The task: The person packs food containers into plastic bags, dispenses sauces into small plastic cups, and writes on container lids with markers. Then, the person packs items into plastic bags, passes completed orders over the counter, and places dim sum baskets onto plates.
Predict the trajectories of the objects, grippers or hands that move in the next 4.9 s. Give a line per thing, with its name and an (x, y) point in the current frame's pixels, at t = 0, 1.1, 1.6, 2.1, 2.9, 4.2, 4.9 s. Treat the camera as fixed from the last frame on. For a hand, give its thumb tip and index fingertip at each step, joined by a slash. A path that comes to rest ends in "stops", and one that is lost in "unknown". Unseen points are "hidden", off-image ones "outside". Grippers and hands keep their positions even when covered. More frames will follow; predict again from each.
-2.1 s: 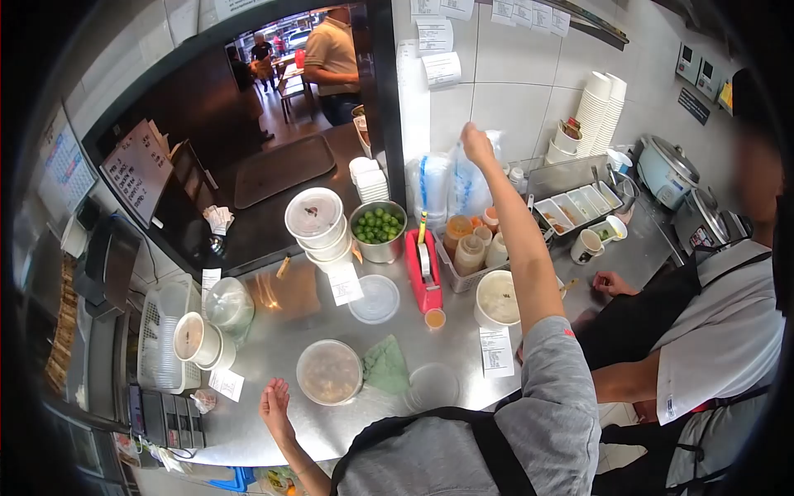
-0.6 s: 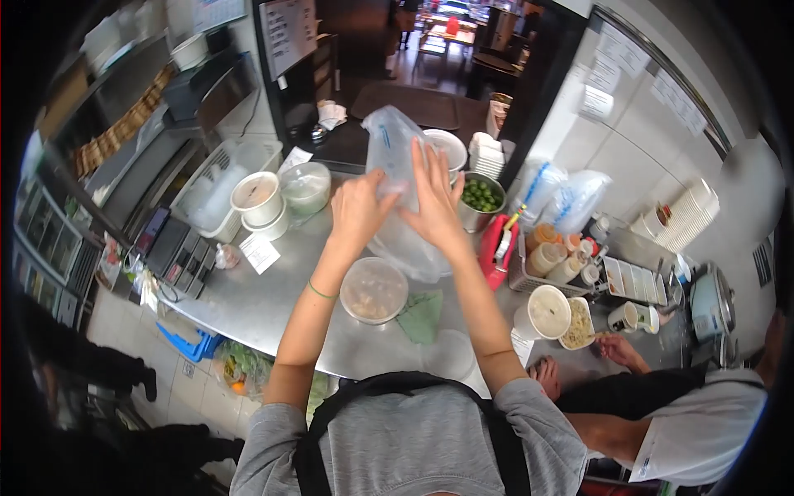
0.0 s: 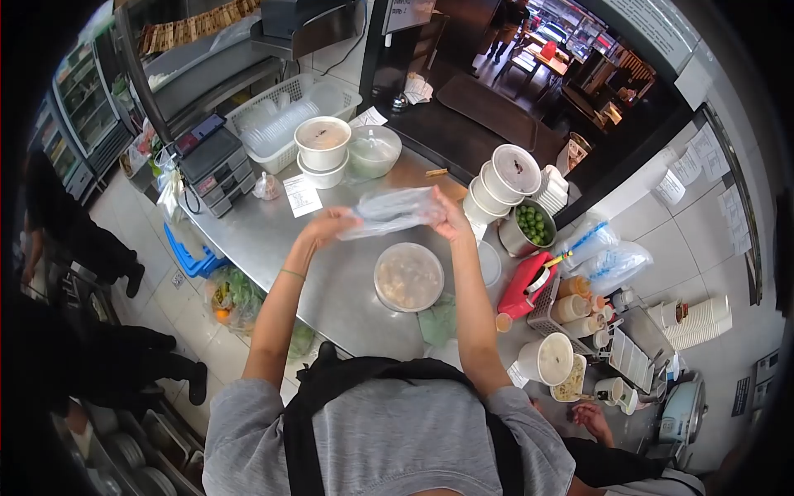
clear plastic bag: (391, 211) (370, 227) (345, 228) (354, 238) (373, 274) (374, 245) (385, 250)
round clear lidded food container: (408, 277) (408, 277) (407, 276) (400, 275) (382, 264) stops
left hand: (357, 218)/(358, 220) (340, 245)/(342, 223) (325, 247)/(322, 223) (337, 262)/(332, 228) (354, 283)/(356, 255) (331, 238)/(333, 207) (317, 239)/(326, 244)
right hand: (433, 195)/(427, 198) (405, 222)/(404, 215) (431, 294)/(430, 295) (431, 288)/(427, 288) (421, 270)/(417, 271) (415, 237)/(431, 232) (439, 237)/(434, 243)

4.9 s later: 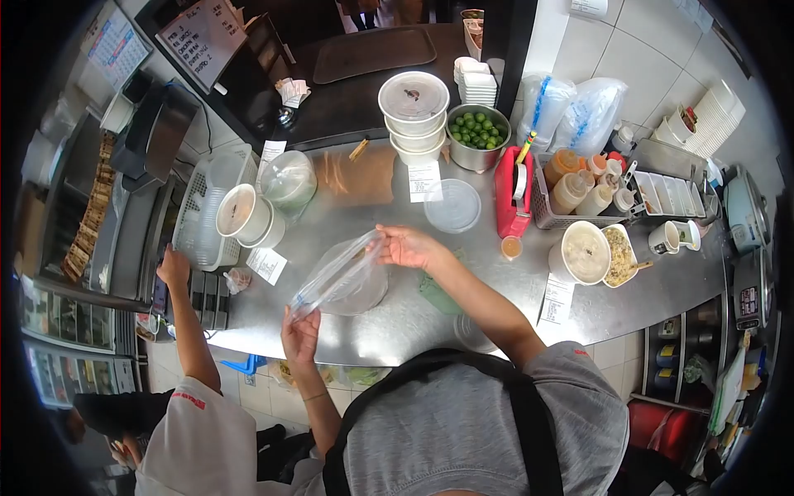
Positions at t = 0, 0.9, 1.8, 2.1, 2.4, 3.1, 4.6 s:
clear plastic bag: (340, 275) (333, 270) (355, 275) (356, 272) (356, 279) (352, 273) (358, 270)
left hand: (284, 307)/(292, 306) (291, 269)/(297, 258) (340, 246)/(356, 252) (344, 252)/(361, 273) (358, 283)/(352, 291) (336, 275)/(333, 270) (367, 268)/(363, 265)
right hand: (379, 226)/(376, 236) (339, 269)/(329, 257) (349, 265)/(345, 249) (358, 256)/(358, 254) (337, 258)/(336, 262) (347, 276)/(331, 259) (356, 270)/(355, 266)

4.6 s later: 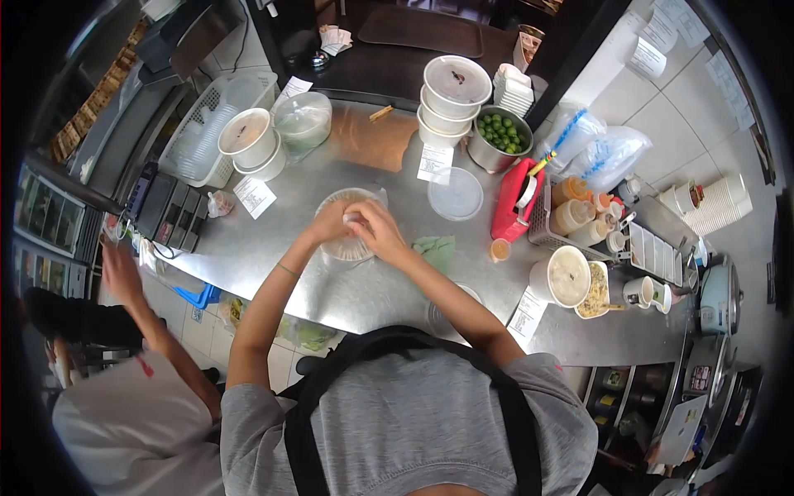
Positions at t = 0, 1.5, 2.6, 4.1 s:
empty clear plastic tub: (452, 311) (452, 311) (453, 346) (467, 197)
left hand: (361, 226)/(358, 222) (350, 220)/(349, 229) (412, 260)/(408, 254) (384, 309)/(384, 308)
right hand: (353, 222)/(354, 218) (356, 231)/(364, 224) (457, 356)/(450, 326) (411, 316)/(411, 313)

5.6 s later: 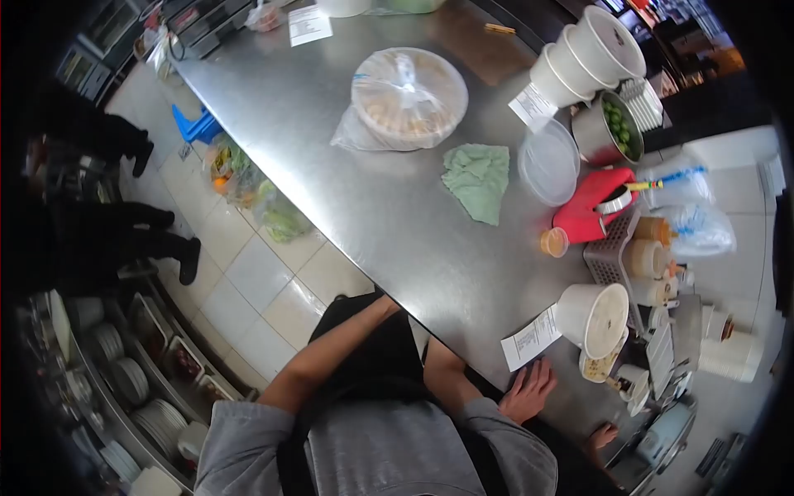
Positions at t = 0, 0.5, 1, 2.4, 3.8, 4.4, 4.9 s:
clear plastic bag: (402, 102) (402, 102) (402, 102) (416, 79) (448, 39) stops
round clear lidded food container: (408, 95) (408, 95) (408, 95) (423, 77) (446, 43) stops
red tote bag: hidden (343, 358) outside (47, 168) (407, 42) (716, 64) (490, 157)
green cleaning cloth: (478, 180) (478, 180) (488, 178) (520, 189) stops
left hand: (436, 269)/(436, 262) (304, 382)/(311, 369) (468, 196)/(478, 187) unknown
right hand: (531, 379)/(533, 363) (322, 398)/(316, 323) unknown

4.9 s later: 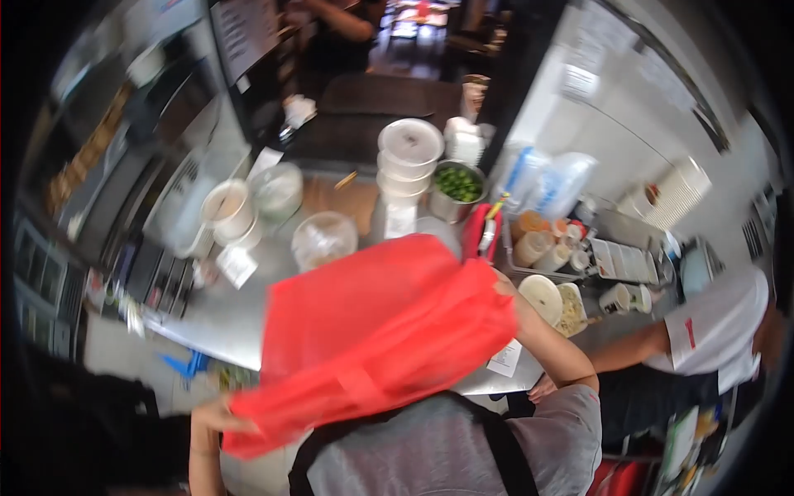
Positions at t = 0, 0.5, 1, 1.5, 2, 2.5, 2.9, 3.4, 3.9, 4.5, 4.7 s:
clear plastic bag: (325, 239) (325, 239) (325, 239) (319, 244) (316, 294) (343, 315) (343, 301) (353, 285) (354, 282) hidden hidden
round clear lidded food container: (325, 239) (325, 239) (325, 239) (320, 243) (317, 296) (343, 315) (344, 300) (353, 285) (354, 282) hidden hidden
red tote bag: (378, 335) (325, 363) (341, 346) (336, 340) (350, 343) (319, 349) (316, 352) (331, 340) (332, 338) (321, 322) (326, 317)
white lidded paper bowl with dark marking: (411, 144) (411, 144) (411, 144) (411, 144) (411, 144) (411, 144) (411, 144) (411, 144) (405, 147) (353, 273) (352, 274)
left hand: (257, 421)/(266, 410) (231, 381)/(239, 364) (258, 366)/(259, 354) (265, 348)/(283, 319) (291, 299)/(302, 295) (273, 364)/(272, 318) (327, 372)/(330, 356) (308, 375)/(307, 373) (328, 284)/(327, 267) (311, 252)/(318, 238) (302, 280)/(300, 248)
right hand: (480, 276)/(461, 268) (419, 336)/(403, 326) (392, 292)/(386, 294) (346, 249)/(345, 248) (350, 297)/(348, 294) (367, 293)/(359, 291) (340, 334)/(314, 306) (366, 317)/(324, 292) (432, 131)/(428, 126) (361, 238)/(354, 237) (414, 194)/(421, 195)

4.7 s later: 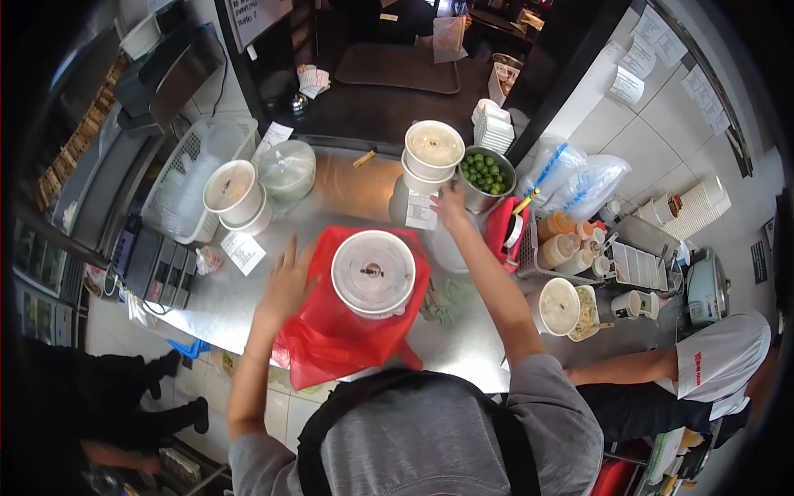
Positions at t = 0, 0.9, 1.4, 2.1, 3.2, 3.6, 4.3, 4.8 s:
red tote bag: (345, 322) (340, 333) (352, 339) (349, 317) stops
stack of two white lidded paper bowls: (432, 154) (360, 145) (298, 338) (325, 345) stops
white paper order receipt: (422, 210) (422, 210) (422, 210) (422, 210) (396, 275) (381, 272) stops
left hand: (318, 281)/(317, 245) (309, 377)/(288, 340) (296, 374)/(291, 352) (338, 204)/(338, 189) (390, 270)/(404, 249) (482, 384)/(485, 358) (450, 296)/(425, 274) (569, 299)/(571, 263)
right hand: (440, 183)/(446, 183) (390, 167)/(384, 169) (332, 337)/(333, 341) (443, 297)/(439, 301) (578, 277)/(578, 268) (630, 192)/(632, 186) (619, 202)/(621, 209) (596, 272)/(590, 247)

